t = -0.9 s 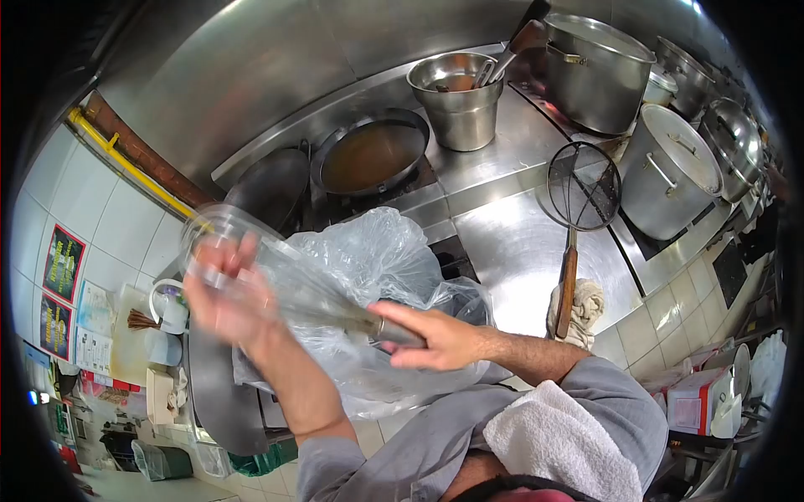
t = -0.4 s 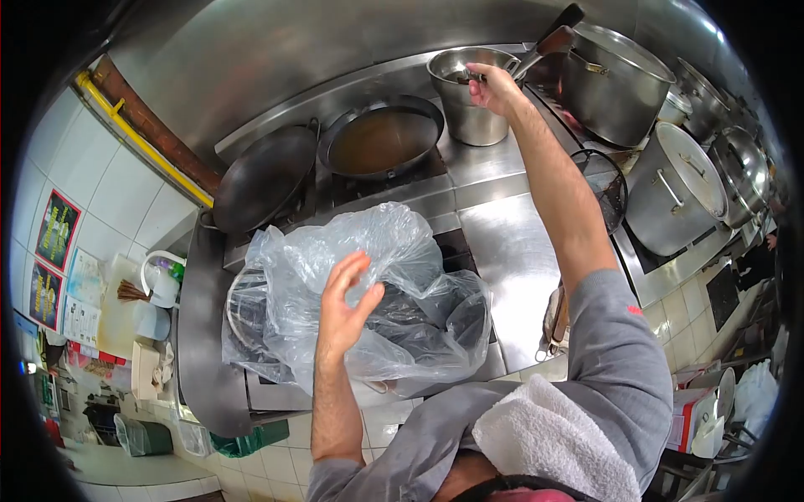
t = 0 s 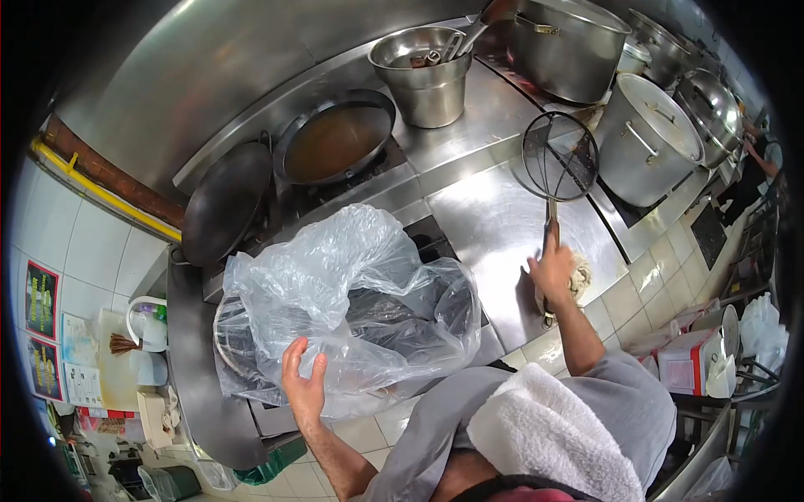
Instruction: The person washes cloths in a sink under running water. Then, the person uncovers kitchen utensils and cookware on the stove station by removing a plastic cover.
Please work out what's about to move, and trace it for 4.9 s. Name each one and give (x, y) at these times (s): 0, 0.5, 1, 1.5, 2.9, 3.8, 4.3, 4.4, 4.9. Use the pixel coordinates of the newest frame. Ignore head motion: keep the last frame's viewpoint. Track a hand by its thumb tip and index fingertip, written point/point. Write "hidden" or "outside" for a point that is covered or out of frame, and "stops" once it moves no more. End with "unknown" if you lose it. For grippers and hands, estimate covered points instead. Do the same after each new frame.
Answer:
black mesh skimmer with dark wooden handle: (555, 183) (544, 221) (434, 228) (393, 38) (422, 27) stops
large clear plastic bag: (345, 307) (345, 307) (345, 307) (345, 307) (332, 320) (341, 324) (355, 313) (357, 308) (348, 291)
wooden-handled strainer and black frying pan: (345, 326) (345, 326) (345, 326) (345, 326) (314, 347) (308, 340) (306, 345) (304, 344) (355, 367)
left hand: (321, 358)/(305, 341) (342, 330)/(323, 307) (314, 341)/(285, 317) (313, 375)/(254, 371) (272, 438)/(244, 412) (290, 439)/(284, 435) (339, 436)/(324, 428) (332, 428)/(321, 422) (244, 387)/(235, 386)
right hand: (534, 260)/(553, 235) (563, 294)/(565, 285) (433, 185)/(429, 126) (389, 45)/(391, 46) (351, 386)/(350, 367) (348, 369)/(345, 358) (323, 376)/(324, 365) (331, 379)/(331, 369) (423, 431)/(417, 413)

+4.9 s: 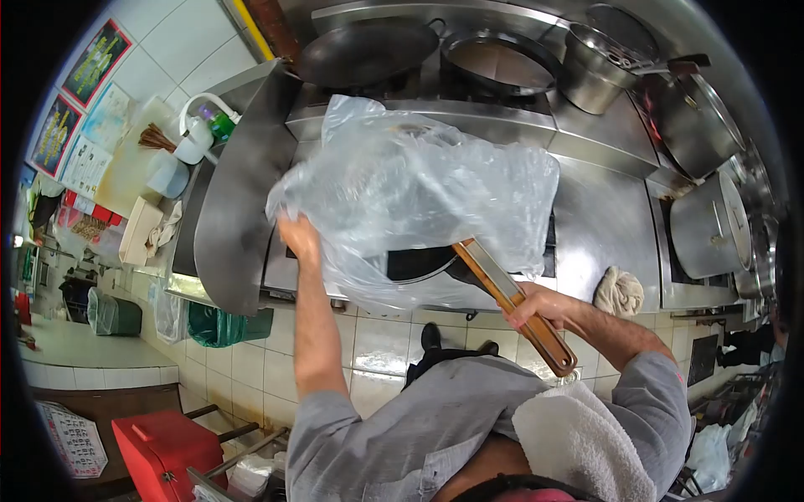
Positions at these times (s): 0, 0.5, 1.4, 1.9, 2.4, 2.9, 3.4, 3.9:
large clear plastic bag: (421, 195) (524, 193) (534, 187) (412, 207) (421, 231) (429, 233) (442, 233) (448, 227)
wooden-handled strainer and black frying pan: (440, 245) (590, 315) (693, 328) (726, 260) (688, 164) (676, 144) stops
left hand: (298, 212)/(287, 207) (479, 146)/(466, 137) (475, 155)/(469, 156) (308, 276)/(290, 268) (332, 298)/(314, 292) (343, 293)/(321, 292) (355, 301)/(325, 301) (366, 283)/(335, 282)
right hand: (514, 323)/(503, 308) (626, 396)/(614, 379) (677, 432)/(664, 420) (699, 334)/(692, 325) (664, 208)/(660, 210) (657, 180)/(651, 182) (665, 180)/(657, 181) (666, 189)/(663, 189)

